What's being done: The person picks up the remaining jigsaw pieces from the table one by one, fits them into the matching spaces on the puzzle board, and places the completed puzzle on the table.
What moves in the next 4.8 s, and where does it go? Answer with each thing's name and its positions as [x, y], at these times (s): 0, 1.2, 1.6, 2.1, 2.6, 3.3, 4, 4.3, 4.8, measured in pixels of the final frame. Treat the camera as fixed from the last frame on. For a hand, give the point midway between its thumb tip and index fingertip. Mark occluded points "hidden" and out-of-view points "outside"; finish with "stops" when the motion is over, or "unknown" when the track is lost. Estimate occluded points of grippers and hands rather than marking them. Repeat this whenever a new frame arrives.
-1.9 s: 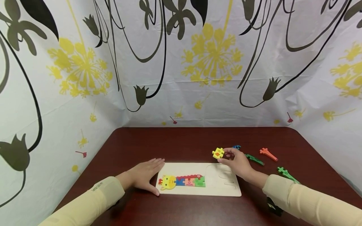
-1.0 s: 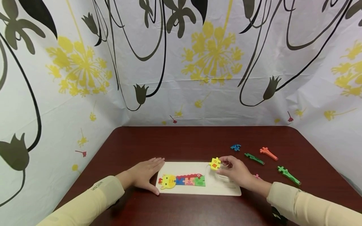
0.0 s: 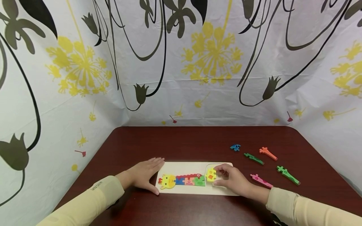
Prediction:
right hand: [216, 177] [214, 180] [214, 180] [214, 181] [214, 181] [214, 181] [215, 176] [217, 170] [221, 160]

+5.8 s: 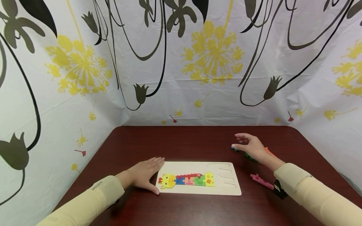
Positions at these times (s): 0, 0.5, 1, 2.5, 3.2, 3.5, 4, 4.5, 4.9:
blue jigsaw piece: [234, 149] [234, 149] [234, 149] [237, 147] [237, 148] [237, 148] [238, 145] [237, 141] [234, 140]
right hand: [237, 140] [240, 140] [240, 143] [240, 148] [241, 149] [241, 149] [242, 146] [240, 141] [238, 140]

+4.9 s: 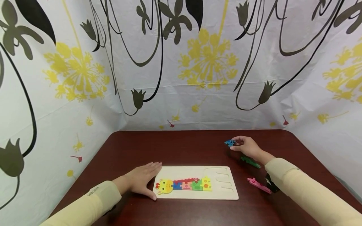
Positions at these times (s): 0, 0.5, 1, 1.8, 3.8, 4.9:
blue jigsaw piece: [230, 143] [224, 148] [217, 153] [210, 162] [206, 172] [206, 173]
right hand: [234, 144] [229, 148] [221, 154] [214, 163] [210, 172] [210, 173]

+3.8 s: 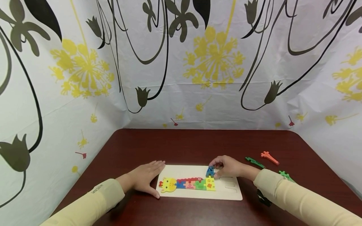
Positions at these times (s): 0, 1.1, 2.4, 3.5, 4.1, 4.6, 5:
right hand: [214, 172] [214, 173] [214, 171] [222, 157] [232, 156] [242, 157] [249, 161]

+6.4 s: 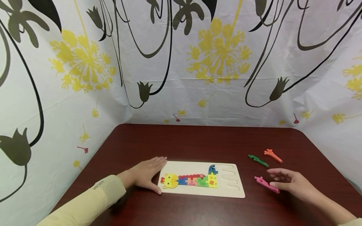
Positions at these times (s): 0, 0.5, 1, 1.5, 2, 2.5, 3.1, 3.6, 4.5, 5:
long pink jigsaw piece: [266, 185] [266, 185] [266, 185] [266, 184] [267, 185] [267, 185] [267, 184] [267, 180] [257, 174] [247, 175]
right hand: [273, 177] [275, 182] [274, 186] [274, 189] [273, 189] [273, 189] [274, 188] [273, 183] [264, 176] [254, 177]

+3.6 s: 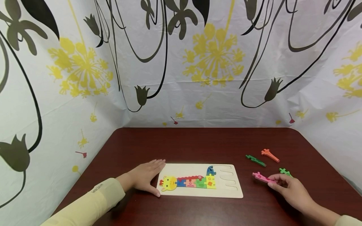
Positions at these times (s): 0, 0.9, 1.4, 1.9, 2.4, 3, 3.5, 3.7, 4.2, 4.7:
long pink jigsaw piece: [264, 179] [254, 172] [244, 174] [236, 176] [229, 179] [226, 182] [225, 184] stops
right hand: [271, 182] [261, 175] [251, 177] [243, 178] [237, 182] [233, 184] [232, 185] stops

